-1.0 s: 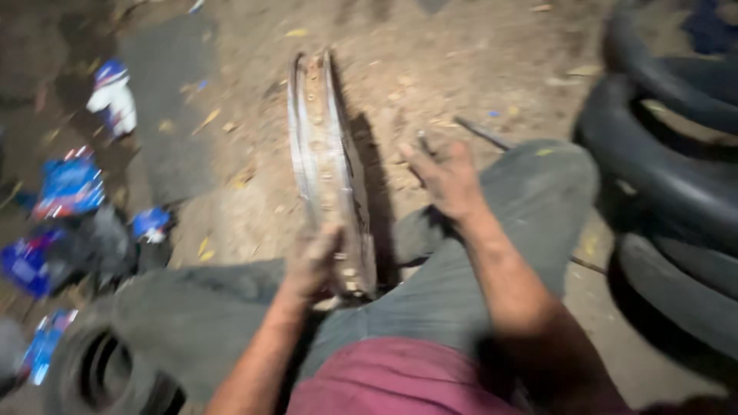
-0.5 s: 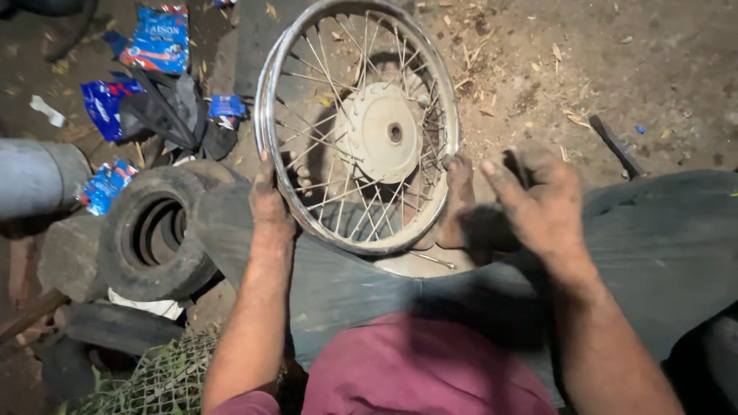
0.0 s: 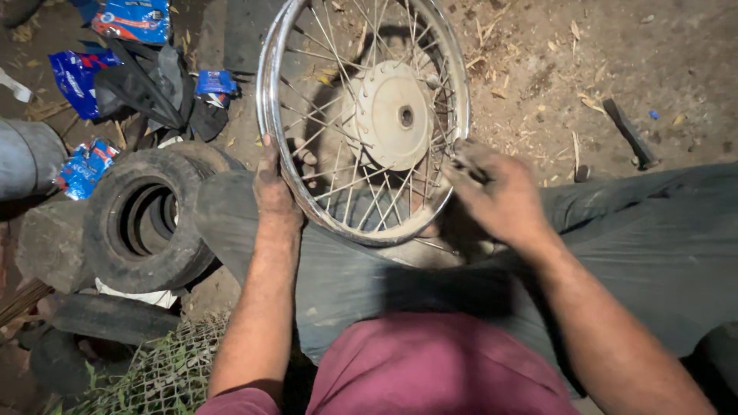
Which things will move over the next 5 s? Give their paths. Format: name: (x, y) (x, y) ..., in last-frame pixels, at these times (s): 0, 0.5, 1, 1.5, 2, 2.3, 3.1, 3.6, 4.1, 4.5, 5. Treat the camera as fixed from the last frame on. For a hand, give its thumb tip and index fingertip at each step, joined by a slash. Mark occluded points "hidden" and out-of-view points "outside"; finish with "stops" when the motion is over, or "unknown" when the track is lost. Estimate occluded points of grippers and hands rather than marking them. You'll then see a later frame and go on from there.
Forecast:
small metal spoke wrench: (470, 169) (314, 165) (295, 167) (293, 165) (338, 144) (304, 175) (314, 171) (311, 168) (305, 169) stops
right hand: (451, 174)/(457, 164) (320, 173)/(302, 139) (311, 167)/(296, 148) (306, 164)/(293, 146) (333, 155)/(329, 134) (311, 184)/(302, 172) (317, 184)/(301, 163) (316, 183)/(307, 156) (314, 184)/(301, 162) (313, 182)/(302, 169) (313, 183)/(299, 160)

